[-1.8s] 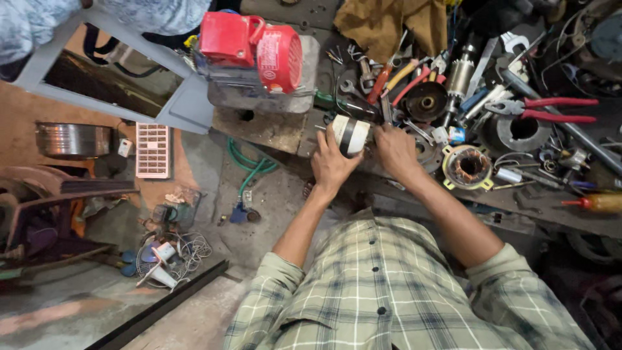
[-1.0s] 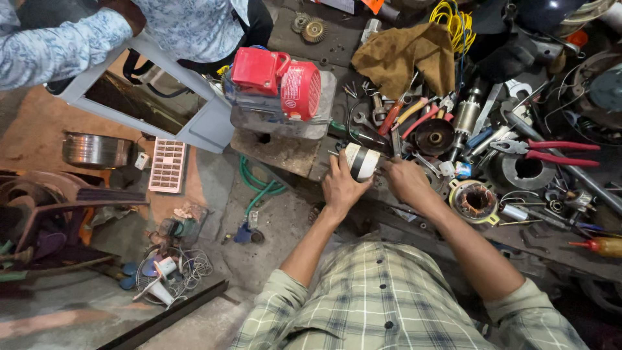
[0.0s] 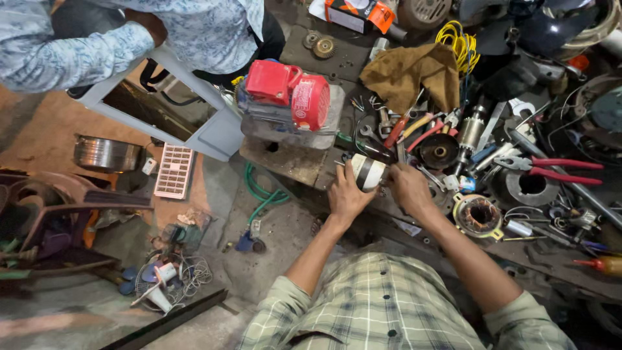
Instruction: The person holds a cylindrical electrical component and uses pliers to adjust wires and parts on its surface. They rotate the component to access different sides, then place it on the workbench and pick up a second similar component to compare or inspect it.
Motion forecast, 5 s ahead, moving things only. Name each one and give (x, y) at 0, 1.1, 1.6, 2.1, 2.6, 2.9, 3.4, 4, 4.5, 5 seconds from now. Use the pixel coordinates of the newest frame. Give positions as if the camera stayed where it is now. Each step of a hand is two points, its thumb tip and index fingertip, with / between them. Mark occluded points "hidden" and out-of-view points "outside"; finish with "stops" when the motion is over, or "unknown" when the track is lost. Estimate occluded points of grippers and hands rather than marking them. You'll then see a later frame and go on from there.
white cylindrical motor with black band: (366, 172) (364, 173) (362, 174) (361, 176) (360, 177) (360, 177) (355, 181) (366, 180) stops
left hand: (376, 187)/(346, 159) (374, 191)/(345, 160) (373, 192)/(344, 161) (374, 195)/(342, 163) (372, 195)/(341, 163) (370, 197)/(341, 164) (363, 205)/(333, 171) (372, 168)/(355, 154) stops
right hand: (388, 179)/(391, 175) (387, 187)/(390, 184) (385, 188)/(391, 183) (384, 190)/(388, 185) (383, 190)/(386, 188) (387, 197)/(390, 189) (389, 183)/(390, 180) (384, 180)/(386, 176) (385, 183)/(393, 176) (386, 179)/(394, 176)

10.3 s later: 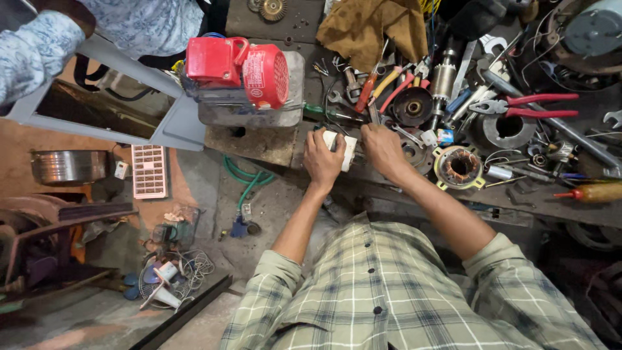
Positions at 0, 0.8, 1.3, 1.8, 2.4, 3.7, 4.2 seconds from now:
right hand: (365, 141)/(367, 136) (361, 147)/(367, 143) (365, 146)/(370, 142) (366, 150)/(371, 150) (364, 147)/(371, 143) (372, 161)/(373, 154) (362, 150)/(359, 146)

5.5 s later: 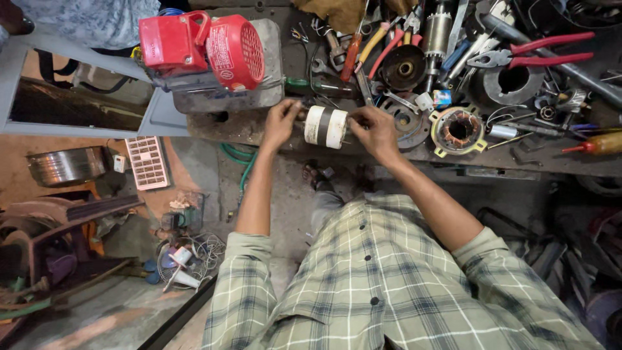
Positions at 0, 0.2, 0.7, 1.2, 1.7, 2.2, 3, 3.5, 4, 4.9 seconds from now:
white cylindrical motor with black band: (326, 127) (324, 120) (324, 120) (324, 120) (325, 113) (326, 114) (329, 108) (325, 105) (319, 118) (325, 118)
long thin metal bolt: (302, 111) (300, 123) (280, 125) (323, 146) (350, 132) stops
long thin metal bolt: hidden hidden hidden hidden hidden (303, 123) (354, 136) hidden hidden hidden
left hand: (301, 101)/(303, 105) (293, 103)/(297, 109) (269, 113)/(274, 119) (303, 147)/(306, 147) (330, 134)/(313, 125) (298, 128)/(298, 122) (342, 148)/(339, 142) (348, 115)/(313, 90) (329, 116)/(303, 105) (325, 101)/(310, 100)
right hand: (351, 121)/(352, 116) (371, 121)/(374, 115) (361, 139)/(362, 131) (353, 109)/(347, 101) (355, 109)/(351, 101) (350, 117)/(350, 112) (370, 143)/(369, 135) (361, 128)/(357, 111) (340, 127)/(341, 117) (342, 127)/(344, 129)

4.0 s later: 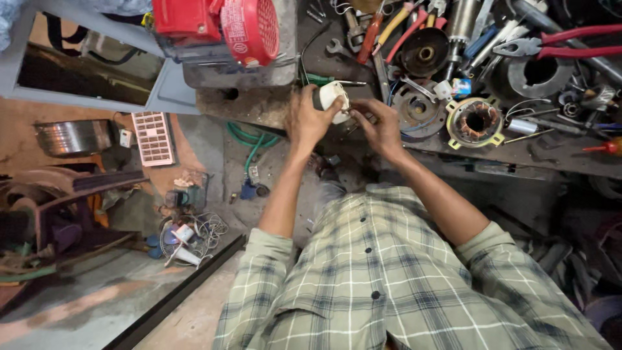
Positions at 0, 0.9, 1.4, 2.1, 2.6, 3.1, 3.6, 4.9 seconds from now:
long thin metal bolt: hidden hidden (310, 119) (306, 122) (288, 140) (337, 144) (358, 133) hidden
left hand: (341, 101)/(315, 88) (338, 85)/(322, 83) (312, 122)/(310, 118) (301, 125)/(302, 119) (281, 131)/(280, 125) (314, 160)/(313, 156) (351, 148)/(334, 137) (317, 91)/(305, 90)
right hand: (351, 113)/(353, 103) (353, 114)/(354, 116) (355, 120)/(354, 115) (353, 122)/(353, 116) (382, 135)/(381, 124) (378, 135)/(376, 122) (374, 136)/(374, 124) (336, 115)/(337, 108)

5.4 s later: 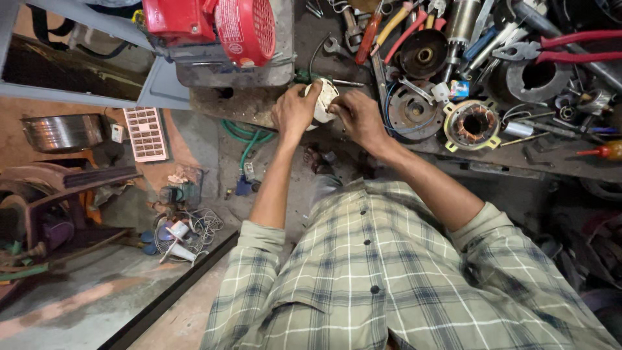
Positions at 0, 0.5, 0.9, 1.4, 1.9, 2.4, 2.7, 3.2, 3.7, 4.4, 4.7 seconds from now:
white cylindrical motor with black band: (320, 102) (326, 99) (327, 99) (332, 105) (333, 100) (327, 101) (330, 100) (330, 100) (326, 95) (317, 97) (305, 128)
long thin metal bolt: hidden hidden hidden hidden (305, 101) (283, 106) (304, 121) (357, 126) (357, 139) hidden hidden
left hand: (319, 84)/(304, 88) (333, 78)/(308, 81) (342, 101)/(310, 80) (337, 98)/(317, 83) (307, 106)/(309, 101) (263, 100)/(266, 95) (287, 121)/(288, 116) (357, 148)/(354, 133) (316, 111)/(306, 102) (300, 144)/(293, 123) (321, 171)/(307, 127)
right hand: (332, 108)/(335, 106) (344, 107)/(346, 105) (351, 112)/(356, 109) (349, 121)/(353, 119) (352, 112)/(353, 109) (347, 114)/(347, 110) (373, 110)/(375, 105) (378, 138)/(378, 129) (322, 120)/(310, 69) (314, 135)/(330, 75) (305, 160)/(308, 111)

